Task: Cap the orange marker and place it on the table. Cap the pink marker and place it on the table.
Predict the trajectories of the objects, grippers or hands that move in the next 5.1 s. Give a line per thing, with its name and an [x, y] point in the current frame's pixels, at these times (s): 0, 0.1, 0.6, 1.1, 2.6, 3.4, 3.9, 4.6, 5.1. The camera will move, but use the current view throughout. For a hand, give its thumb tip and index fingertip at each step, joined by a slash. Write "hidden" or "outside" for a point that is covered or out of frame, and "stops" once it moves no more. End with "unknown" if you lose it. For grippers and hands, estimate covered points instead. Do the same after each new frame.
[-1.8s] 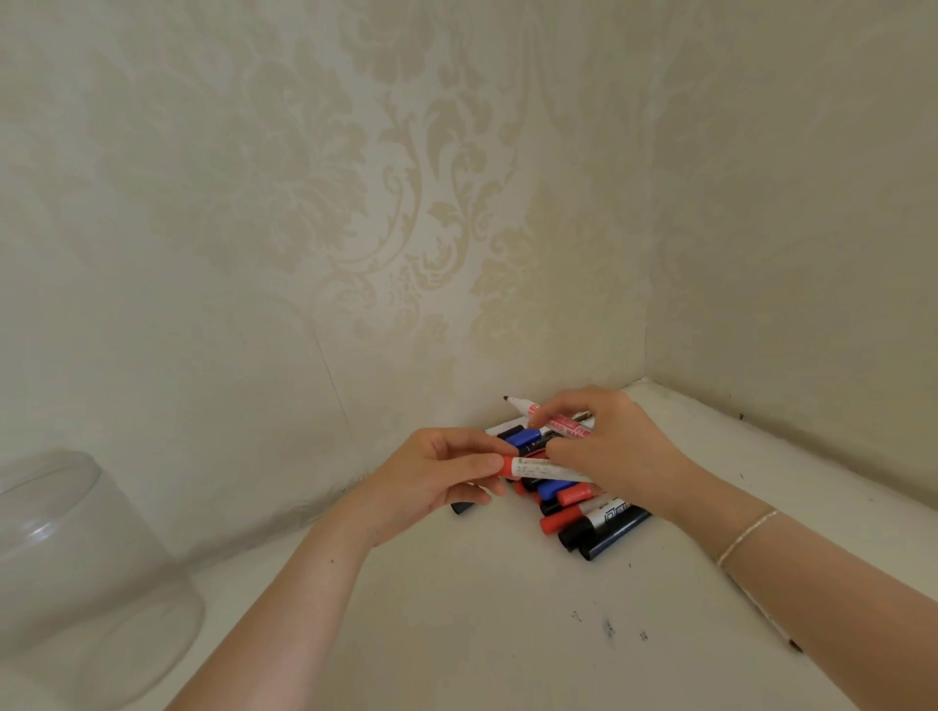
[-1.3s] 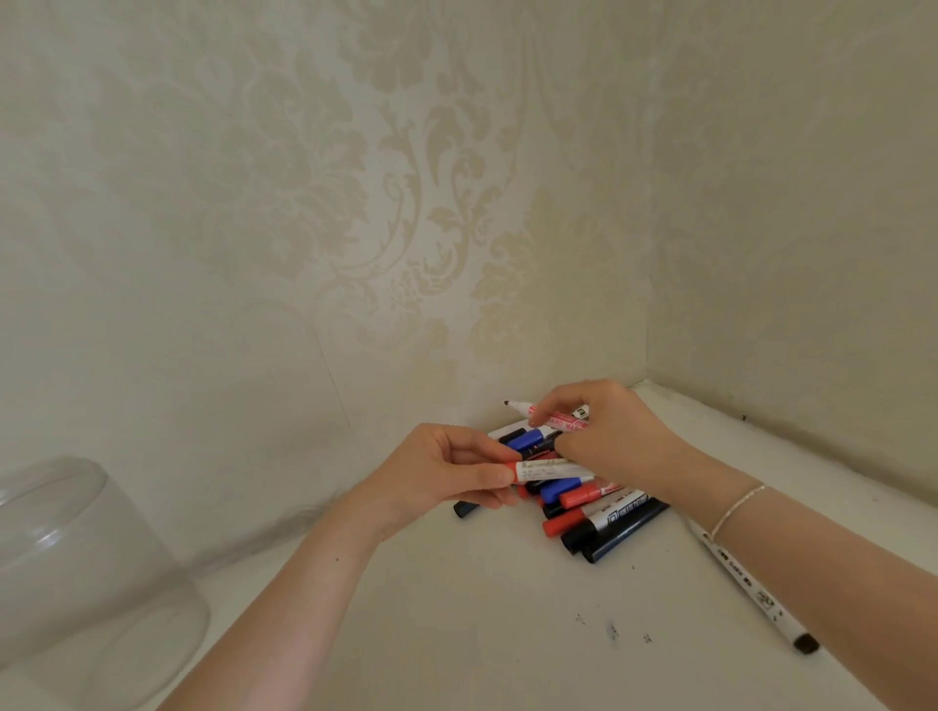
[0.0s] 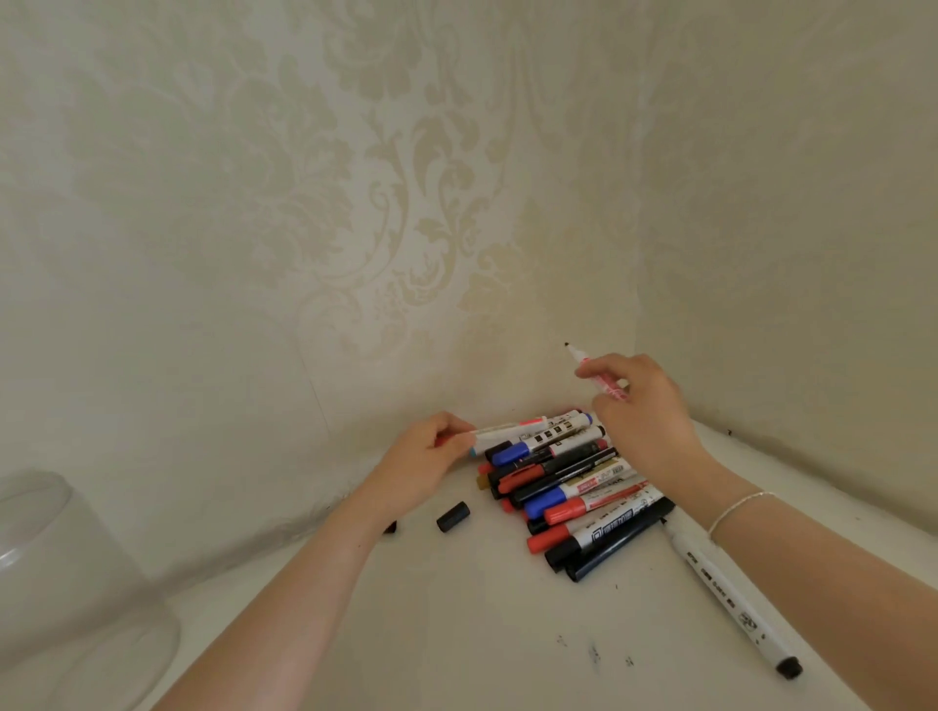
white marker with orange cap: [501, 431] [494, 414] [543, 415] [534, 428] stops
white marker with pink label: [608, 384] [616, 382] [612, 400] [581, 419] [530, 455] [593, 488] [721, 506] [722, 487] [686, 496]
white marker with black print and black end: [728, 595] [728, 595] [728, 595] [728, 595] [728, 595] [728, 595] [728, 595] [717, 558] [677, 554]
black marker cap: [390, 528] [390, 528] [390, 528] [390, 528] [460, 460] [535, 482] [633, 490] [609, 503] [585, 492]
left hand: [472, 433]/[480, 435] [466, 422]/[476, 419] [519, 422]/[522, 416] [476, 416]/[497, 414] [473, 445]/[474, 426] [546, 492]/[560, 470] [634, 482]/[646, 470] [595, 473]/[597, 478] [576, 464]/[586, 472]
right hand: [603, 395]/[573, 370] [611, 394]/[582, 365] [609, 413]/[580, 386] [581, 431]/[551, 408] [533, 458]/[500, 422] [570, 483]/[563, 485] [739, 521]/[738, 516] [671, 531]/[694, 522] [634, 533]/[636, 526]

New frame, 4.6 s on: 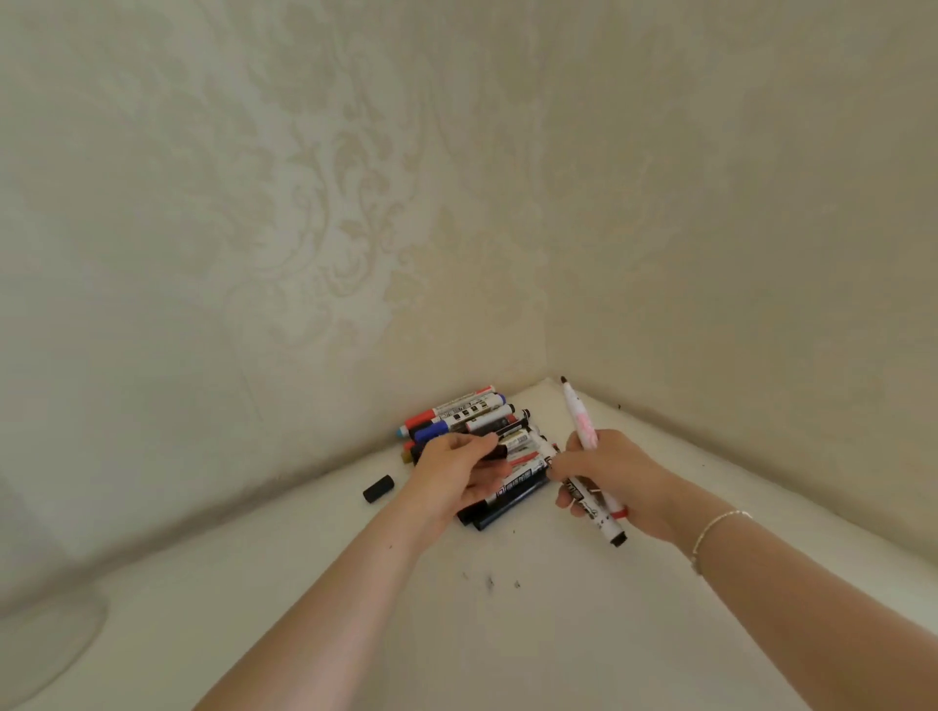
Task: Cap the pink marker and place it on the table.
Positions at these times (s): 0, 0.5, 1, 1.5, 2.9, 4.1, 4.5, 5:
white marker with pink label: [589, 438] [563, 448] [544, 426] [511, 427] [476, 433] [458, 444] stops
white marker with black print and black end: [579, 490] [550, 491] [529, 468] [497, 468] [467, 473] [454, 476] [453, 473] [455, 483]
black marker cap: [495, 452] [479, 446] [461, 416] [351, 400] [368, 442] [368, 430] [370, 405] [377, 414]
black marker cap: [378, 488] [378, 488] [378, 488] [378, 488] [404, 448] [410, 418] [414, 423] [415, 429]
left hand: [496, 437]/[500, 442] [481, 431]/[490, 438] [484, 423]/[489, 406] [378, 401]/[378, 394] [417, 462]/[431, 448] [401, 413]/[416, 407] [414, 409]/[415, 422] [420, 431]/[432, 425]
right hand: [551, 477]/[568, 467] [523, 482]/[524, 474] [487, 458]/[530, 451] [465, 455]/[501, 444] [434, 465]/[449, 468] [443, 455]/[456, 466] [432, 442]/[450, 457] [440, 452]/[452, 469]

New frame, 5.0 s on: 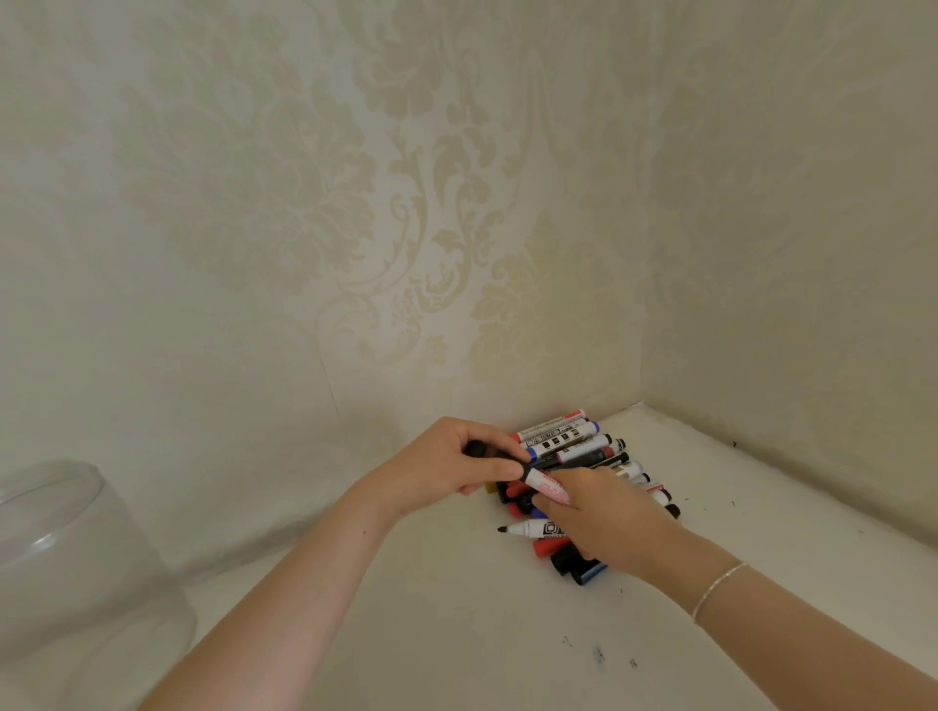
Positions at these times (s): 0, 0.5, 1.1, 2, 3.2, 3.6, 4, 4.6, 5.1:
white marker with pink label: [554, 491] [566, 465] [564, 455] [554, 460] [618, 385] [603, 413] [580, 435] [540, 427] [527, 445]
white marker with black print and black end: [555, 529] [558, 503] [545, 481] [538, 498] [518, 414] [545, 425] [552, 420] hidden hidden
black marker cap: [475, 449] [458, 446] [477, 457] [491, 486] [469, 433] [504, 441] hidden hidden hidden
black marker cap: [511, 465] [532, 428] [535, 409] [517, 415] [595, 341] [579, 374] [550, 403] [502, 429] [492, 447]
left hand: [517, 467]/[530, 461] [468, 429]/[499, 414] [480, 440]/[484, 445] [537, 506]/[541, 497] [491, 438]/[494, 419] [513, 436]/[522, 427] [540, 375]/[557, 372] [514, 432]/[518, 418] [509, 447]/[510, 432]
right hand: [535, 490]/[550, 512] [544, 469]/[548, 494] [533, 450]/[540, 472] [548, 456]/[543, 454] [578, 388]/[595, 402] [582, 406]/[586, 411] [565, 435]/[572, 453] [558, 432]/[542, 421] [536, 448]/[526, 437]

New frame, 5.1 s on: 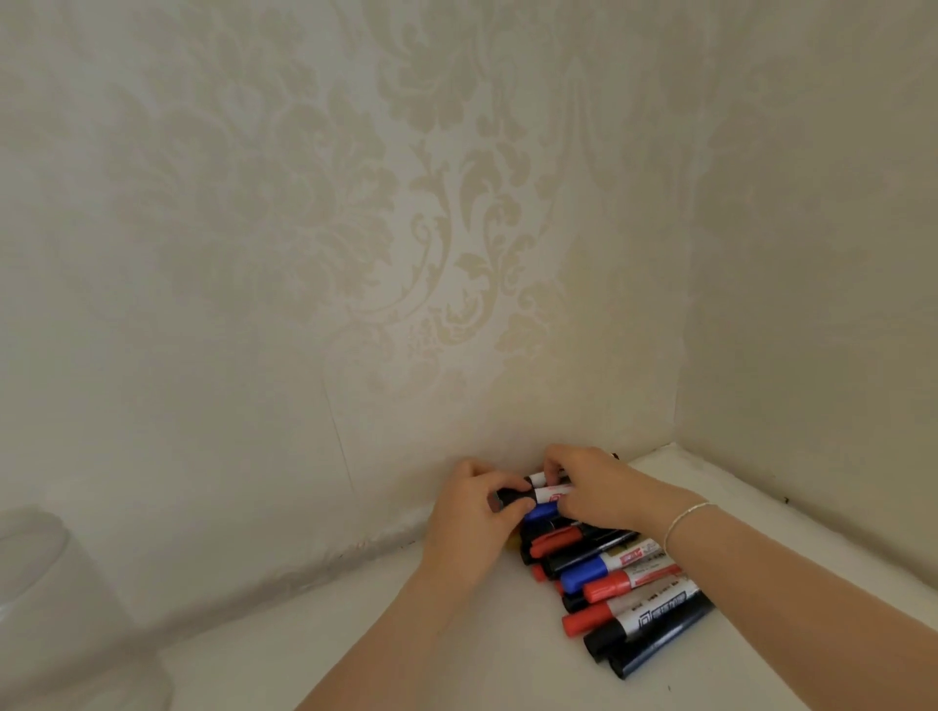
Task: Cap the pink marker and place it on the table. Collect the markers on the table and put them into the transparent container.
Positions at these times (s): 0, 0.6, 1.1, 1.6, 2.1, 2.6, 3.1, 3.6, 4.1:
white marker with orange cap: hidden hidden hidden hidden [544, 435] [545, 441] [405, 470] [367, 471] [340, 480]
white marker with pink label: [553, 494] hidden hidden hidden hidden [589, 495] [443, 525] [410, 520] [382, 520]
white marker with black print and black end: hidden hidden hidden hidden [547, 417] [561, 386] [441, 398] hidden hidden
bunch of orange, blue and black capped markers: hidden [567, 490] [571, 491] [562, 473] [568, 438] [565, 454] [432, 485] [396, 486] [368, 490]
left hand: [534, 497]/[535, 479] [545, 493]/[544, 475] [549, 507]/[547, 498] [540, 513]/[533, 514] [579, 544]/[568, 550] [529, 507]/[531, 476] [391, 500]/[451, 482] [390, 502]/[407, 494] [375, 518]/[372, 523]
right hand: [563, 498]/[551, 484] [540, 507]/[522, 479] [550, 508]/[542, 500] [549, 495]/[542, 475] [562, 453]/[565, 435] [537, 441]/[553, 426] [388, 464]/[400, 437] [324, 461]/[386, 371] [300, 447]/[348, 353]

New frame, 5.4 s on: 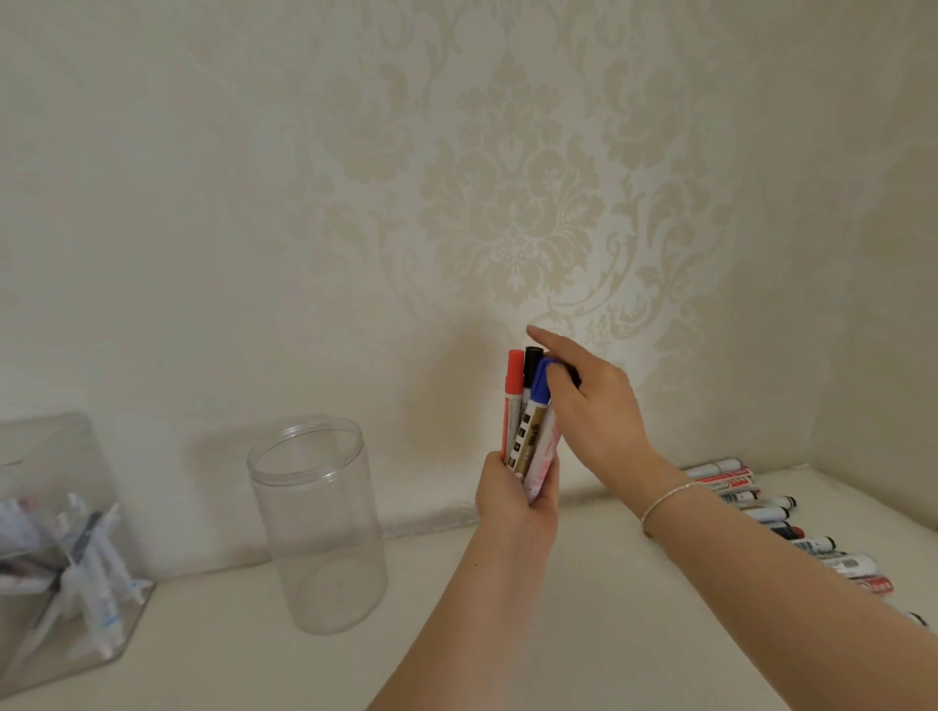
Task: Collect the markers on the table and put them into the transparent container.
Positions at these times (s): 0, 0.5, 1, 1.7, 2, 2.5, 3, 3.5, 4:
white marker with orange cap: [511, 408] [481, 344] [379, 324] [378, 375] [387, 391] [567, 386] [881, 439] hidden hidden
white marker with pink label: [548, 441] [501, 379] [388, 366] [374, 407] [386, 427] hidden hidden hidden hidden
white marker with black print and black end: [526, 402] hidden hidden [356, 373] hidden hidden hidden hidden hidden
bunch of orange, blue and black capped markers: [531, 422] [489, 361] [381, 345] [379, 390] [390, 409] [579, 398] [888, 445] [924, 476] [908, 515]
transparent cylindrical container: [319, 523] [319, 523] [319, 523] [319, 523] [337, 525] [519, 455] [814, 441] [866, 443] [843, 453]
left hand: [522, 451]/[535, 434] [427, 378]/[451, 378] [305, 339]/[329, 356] [304, 324]/[302, 370] [352, 512]/[312, 414] [598, 472]/[543, 344] outside/[913, 361] outside outside/[927, 371]
right hand: [560, 365]/[526, 328] [496, 311]/[504, 289] [389, 306]/[404, 313] [401, 366]/[410, 371] [409, 378]/[419, 382] [560, 386]/[569, 377] [867, 454]/[834, 442] [888, 479]/[875, 461] [848, 479]/[858, 499]

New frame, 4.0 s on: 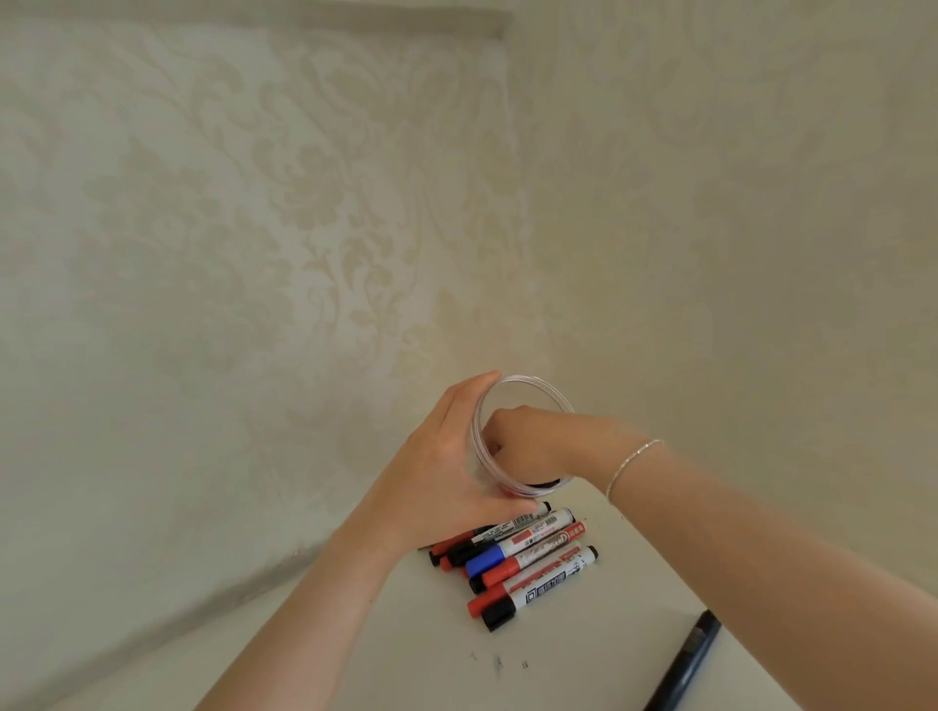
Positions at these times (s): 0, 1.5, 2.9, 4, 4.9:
bunch of orange, blue and black capped markers: [528, 481] [504, 490] [502, 499] [433, 488] [444, 491]
transparent cylindrical container: [503, 440] [488, 457] [481, 469] [411, 459] [425, 462]
all-black marker: [683, 667] [683, 667] [570, 630] [542, 562] hidden
bunch of red, blue and black markers: [531, 566] [531, 566] [531, 566] [519, 582] [541, 553]
left hand: [536, 512]/[503, 371] [506, 523]/[495, 388] [508, 533]/[457, 393] [438, 518]/[394, 393] [449, 520]/[410, 396]
right hand: [489, 464]/[498, 479] [488, 455]/[490, 467] [606, 597]/[603, 585] [505, 585]/[479, 572] [550, 554]/[525, 536]

